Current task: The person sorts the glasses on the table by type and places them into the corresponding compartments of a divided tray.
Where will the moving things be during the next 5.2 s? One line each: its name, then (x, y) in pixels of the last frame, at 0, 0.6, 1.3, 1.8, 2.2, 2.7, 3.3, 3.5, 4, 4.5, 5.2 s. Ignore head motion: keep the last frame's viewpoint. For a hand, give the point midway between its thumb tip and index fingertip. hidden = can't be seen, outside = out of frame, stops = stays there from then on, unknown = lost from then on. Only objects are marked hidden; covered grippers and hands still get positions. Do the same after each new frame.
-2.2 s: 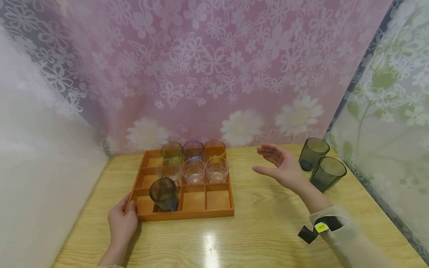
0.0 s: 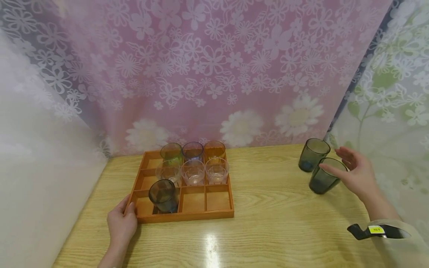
dark smoky glass tumbler: (327, 176) (327, 175) (327, 176) (327, 174) (315, 173) (295, 170) (270, 171) (262, 172) (246, 175) (229, 177) (207, 179)
right hand: (334, 155) (328, 166) (324, 169) (322, 168) (310, 167) (292, 165) (266, 167) (258, 169) (241, 172) (225, 175) (203, 178)

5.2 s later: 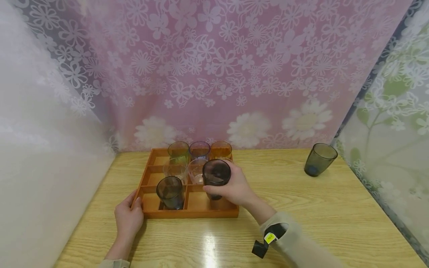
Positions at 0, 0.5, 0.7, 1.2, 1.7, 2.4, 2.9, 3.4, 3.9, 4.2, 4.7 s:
dark smoky glass tumbler: (216, 178) (203, 182) (200, 184) (197, 188) (197, 191) stops
right hand: (211, 177) (199, 181) (195, 182) (192, 188) (192, 191) (194, 192) (208, 187) (231, 180) (259, 175) (277, 175) (306, 176)

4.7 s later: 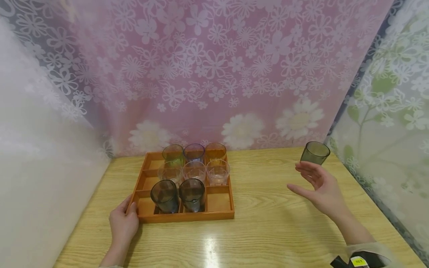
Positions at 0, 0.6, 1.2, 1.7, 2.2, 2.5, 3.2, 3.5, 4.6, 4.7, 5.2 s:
dark smoky glass tumbler: (314, 156) (314, 156) (314, 156) (314, 156) (314, 156) (312, 158) (312, 157) (311, 159) (289, 158) (287, 160) (272, 164)
right hand: (299, 175) (322, 170) (333, 160) (330, 156) (324, 153) (315, 152) (310, 152) (309, 153) (287, 155) (285, 156) (270, 162)

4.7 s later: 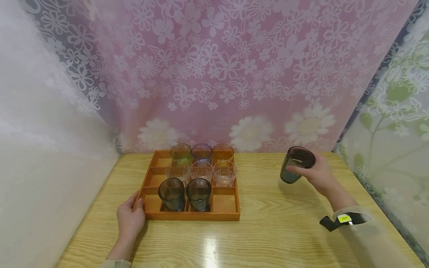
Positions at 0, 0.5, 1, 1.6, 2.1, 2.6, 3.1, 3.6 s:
dark smoky glass tumbler: (297, 165) (283, 168) (264, 173) (245, 179) (233, 184) (227, 191) stops
right hand: (294, 160) (279, 165) (260, 171) (240, 178) (228, 183) (222, 189) stops

